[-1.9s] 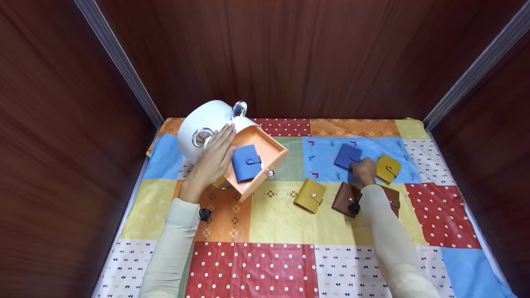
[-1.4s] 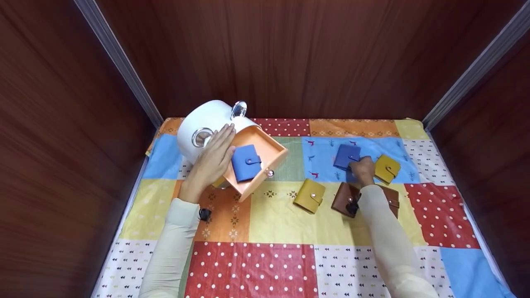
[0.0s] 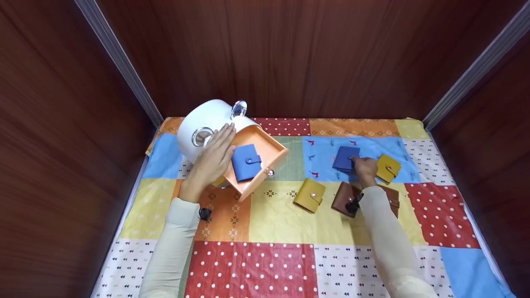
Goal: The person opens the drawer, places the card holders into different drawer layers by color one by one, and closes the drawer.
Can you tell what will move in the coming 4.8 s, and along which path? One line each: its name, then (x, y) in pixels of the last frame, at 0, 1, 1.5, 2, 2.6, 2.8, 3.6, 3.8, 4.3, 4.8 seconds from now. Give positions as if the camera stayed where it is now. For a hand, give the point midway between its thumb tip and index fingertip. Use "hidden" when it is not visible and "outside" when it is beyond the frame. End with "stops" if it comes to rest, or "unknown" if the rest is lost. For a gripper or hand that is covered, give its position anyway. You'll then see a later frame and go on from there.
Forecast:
blue card holder: (345, 159) (346, 158) (344, 154) (342, 149) (338, 143) (337, 141) (331, 136) (330, 135) (325, 134) (321, 133)
right hand: (359, 156) (359, 154) (358, 150) (356, 144) (353, 138) (351, 136) (347, 131) (345, 130) (341, 128) (336, 126)

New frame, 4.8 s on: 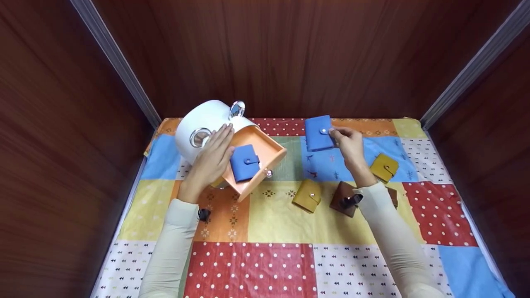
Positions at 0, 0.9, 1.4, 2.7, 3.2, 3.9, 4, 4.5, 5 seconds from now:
blue card holder: (319, 132) (310, 130) (302, 130) (275, 134) (267, 137) (260, 141) (259, 142) (259, 145) (258, 151)
right hand: (334, 126) (326, 122) (318, 122) (290, 126) (281, 129) (274, 133) (273, 133) (273, 135) (276, 139)

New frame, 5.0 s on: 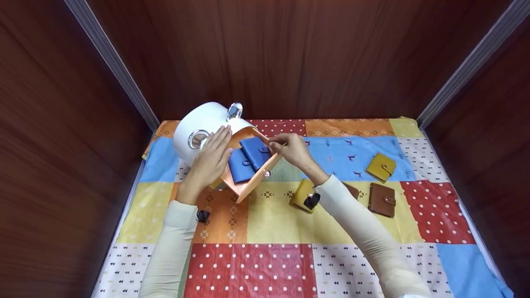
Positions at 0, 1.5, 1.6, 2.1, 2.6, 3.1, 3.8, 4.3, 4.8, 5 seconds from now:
right hand: (274, 140) (289, 153) (288, 155) (280, 166) (271, 173) (268, 175) (268, 174) (266, 174) stops

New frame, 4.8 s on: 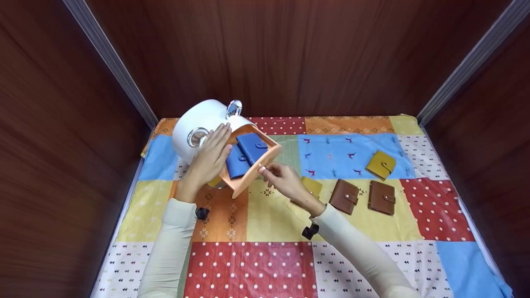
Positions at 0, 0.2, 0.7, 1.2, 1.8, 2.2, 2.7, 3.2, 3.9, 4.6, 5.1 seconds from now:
orange drawer: (251, 160) (250, 160) (249, 157) (246, 155) (243, 153) (240, 150) (239, 145) (238, 140) stops
right hand: (264, 170) (263, 169) (261, 165) (257, 160) (252, 158) (248, 154) (245, 151) (241, 148) (238, 146) (238, 147) (239, 152)

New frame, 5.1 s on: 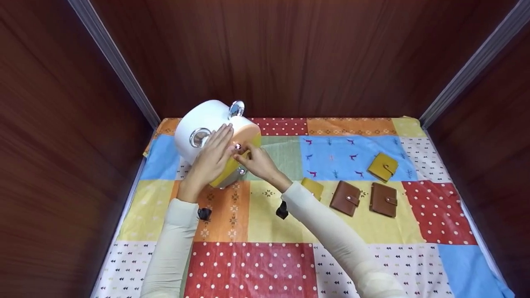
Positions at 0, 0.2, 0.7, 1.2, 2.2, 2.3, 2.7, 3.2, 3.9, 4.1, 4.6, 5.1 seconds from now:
yellow drawer: (233, 163) (233, 163) (233, 163) (233, 163) (235, 161) (235, 161) (236, 161) (237, 162) (240, 162) (241, 163) (244, 164) (247, 165)
right hand: (241, 153) (243, 154) (245, 157) (245, 160) (242, 159) (242, 159) (243, 160) (245, 161) (249, 165) (251, 167) (256, 171) (261, 175)

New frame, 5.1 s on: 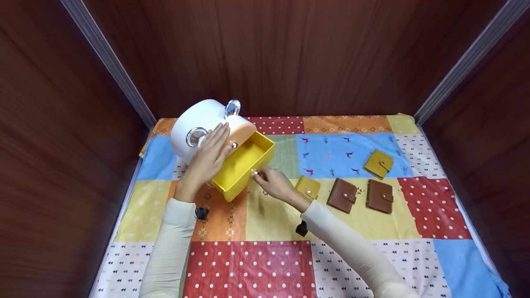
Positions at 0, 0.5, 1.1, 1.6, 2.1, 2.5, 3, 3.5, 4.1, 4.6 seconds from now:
right hand: (258, 174) (262, 177) (266, 180) (267, 182) (268, 184) (268, 184) (268, 183) (276, 183) (298, 174) (312, 175)

